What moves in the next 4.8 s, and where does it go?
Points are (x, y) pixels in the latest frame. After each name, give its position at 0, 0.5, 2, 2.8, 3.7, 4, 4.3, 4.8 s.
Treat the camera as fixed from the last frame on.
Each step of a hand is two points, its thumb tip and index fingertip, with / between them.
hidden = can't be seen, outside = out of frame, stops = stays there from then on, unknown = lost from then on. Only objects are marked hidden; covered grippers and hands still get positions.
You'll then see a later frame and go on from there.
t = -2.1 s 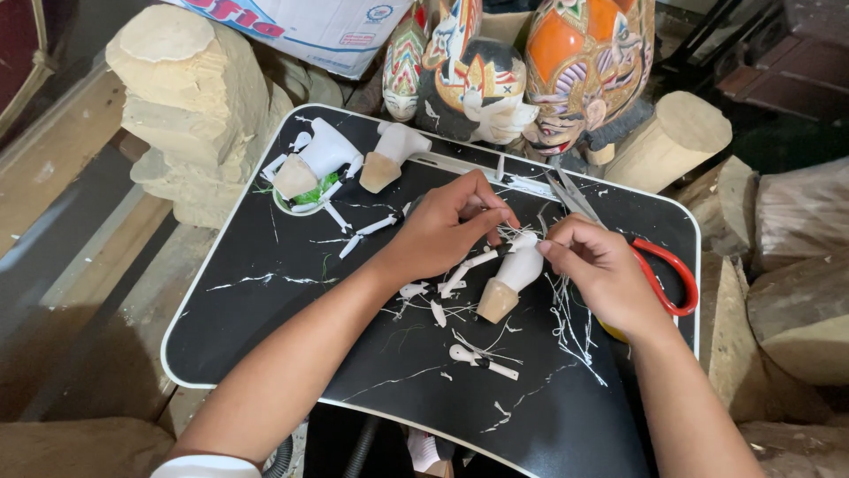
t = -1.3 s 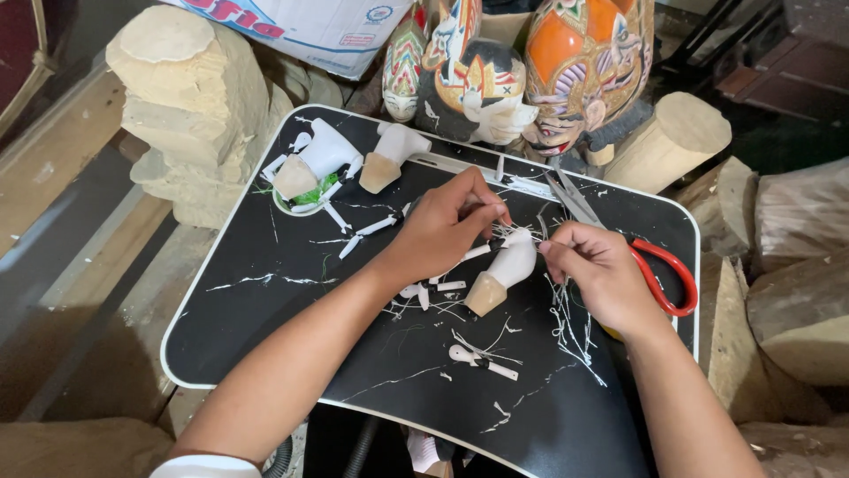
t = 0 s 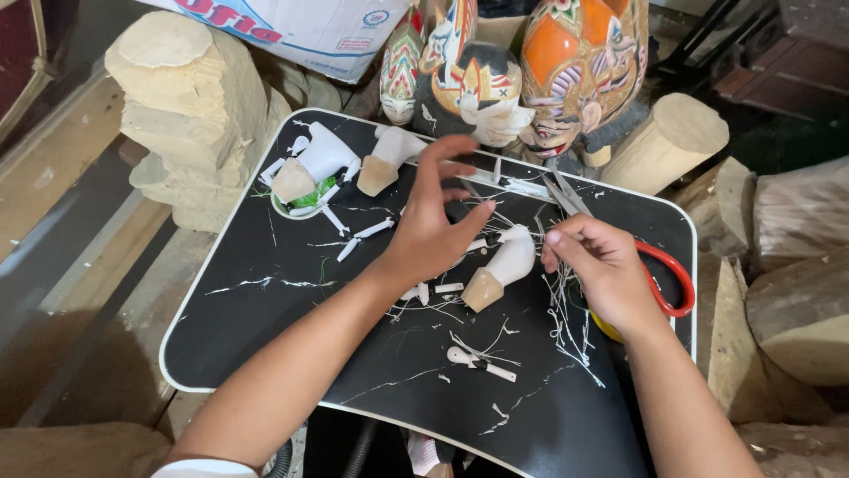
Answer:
left hand: (488, 205)/(465, 144) (506, 234)/(510, 228) (513, 248)/(521, 233) (520, 245)/(521, 233) (514, 234)/(511, 217) (513, 234)/(511, 216) (511, 232)/(508, 216) (512, 226)/(505, 218)
right hand: (549, 234)/(543, 249) (554, 231)/(545, 245) (542, 246)/(540, 245) (533, 242)/(534, 217) (507, 253)/(508, 251) (521, 238)/(518, 217) (510, 237)/(511, 227) (509, 239)/(511, 225)

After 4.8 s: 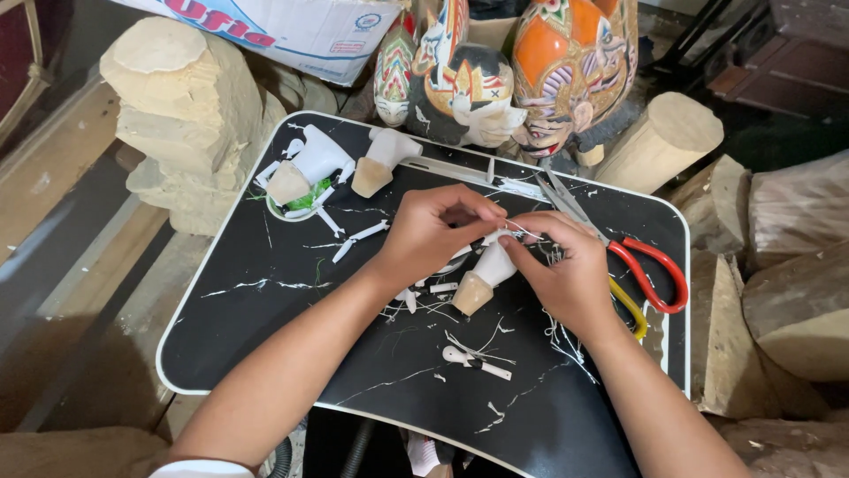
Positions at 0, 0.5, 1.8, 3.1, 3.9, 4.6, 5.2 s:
left hand: (504, 226)/(497, 217) (504, 228)/(500, 224) (508, 232)/(502, 229) (504, 230)/(500, 224) (484, 221)/(499, 216) (488, 232)/(480, 243) (493, 230)/(474, 241)
right hand: (502, 238)/(504, 224) (514, 228)/(506, 223) (514, 230)/(503, 227) (550, 237)/(544, 237) (551, 245)/(547, 246) (528, 241)/(553, 268) (527, 234)/(571, 267)

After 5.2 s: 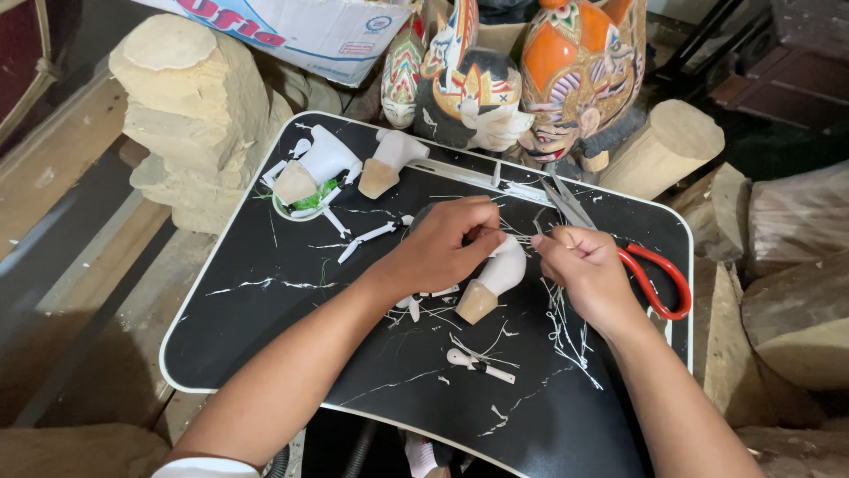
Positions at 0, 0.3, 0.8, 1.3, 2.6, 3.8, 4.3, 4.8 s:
thin white string: (519, 236) (520, 237) (523, 239) (526, 236) (511, 233) (518, 226) (504, 219) (491, 215)
left hand: (500, 233)/(481, 244) (502, 234)/(485, 246) (500, 233)/(485, 245) (505, 230)/(509, 234) (493, 234)/(506, 224) (520, 243)/(515, 210) (511, 232)/(499, 191) (505, 222)/(489, 197)
right hand: (534, 238)/(578, 271) (535, 240)/(581, 271) (543, 246)/(586, 277) (548, 230)/(543, 242) (521, 244)/(525, 237) (498, 258)/(519, 212) (503, 252)/(512, 233) (602, 285)/(612, 254)

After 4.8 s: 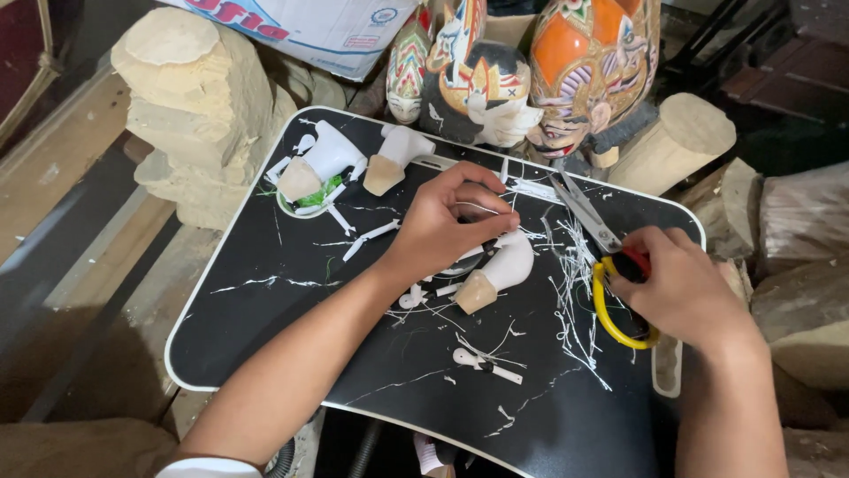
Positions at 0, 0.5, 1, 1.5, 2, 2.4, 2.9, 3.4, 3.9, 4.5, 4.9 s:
scissors with red and yellow handles: (618, 252) (617, 251) (618, 250) (633, 256) (643, 295) (630, 299) (630, 292) (617, 289) (608, 286) stops
left hand: (516, 221)/(500, 195) (513, 218)/(499, 193) (510, 213)/(499, 195) (509, 214)/(499, 195) (509, 212)/(494, 196) (508, 213)/(495, 195) (507, 211)/(489, 189) (508, 214)/(490, 195) (510, 217)/(492, 204) (510, 220)/(492, 208) (510, 221)/(490, 211)
right hand: (614, 284)/(624, 253) (623, 292)/(645, 245) (617, 284)/(634, 244) (619, 288)/(634, 257) (768, 288)/(605, 315) (758, 288)/(602, 333) (750, 273)/(600, 329) (728, 264)/(593, 325) (706, 258)/(581, 320) (697, 254)/(584, 322) (689, 254)/(588, 320)

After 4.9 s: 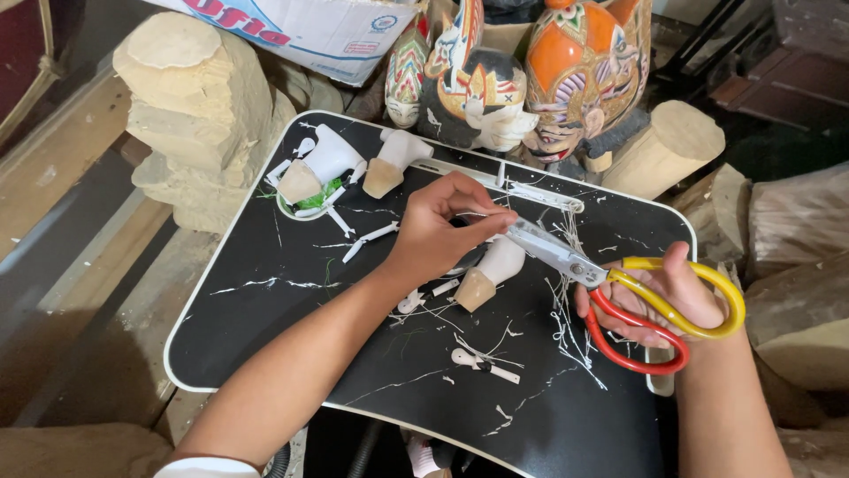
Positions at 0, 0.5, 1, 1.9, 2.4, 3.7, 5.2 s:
scissors with red and yellow handles: (600, 278) (611, 259) (619, 239) (581, 253) (585, 247) stops
thin white string: (487, 214) (476, 199) hidden hidden hidden hidden hidden
left hand: (509, 220)/(489, 210) (496, 199)/(480, 195) (464, 216)/(489, 195) (507, 239)/(504, 231) (514, 241)/(514, 232) (513, 240)/(511, 236) (518, 235)/(510, 238)
right hand: (682, 250)/(584, 317) (712, 248)/(582, 293) (595, 261)/(602, 264) (574, 245)/(573, 237) (532, 239)/(524, 224) (528, 239)/(527, 236) (530, 238)/(529, 238)

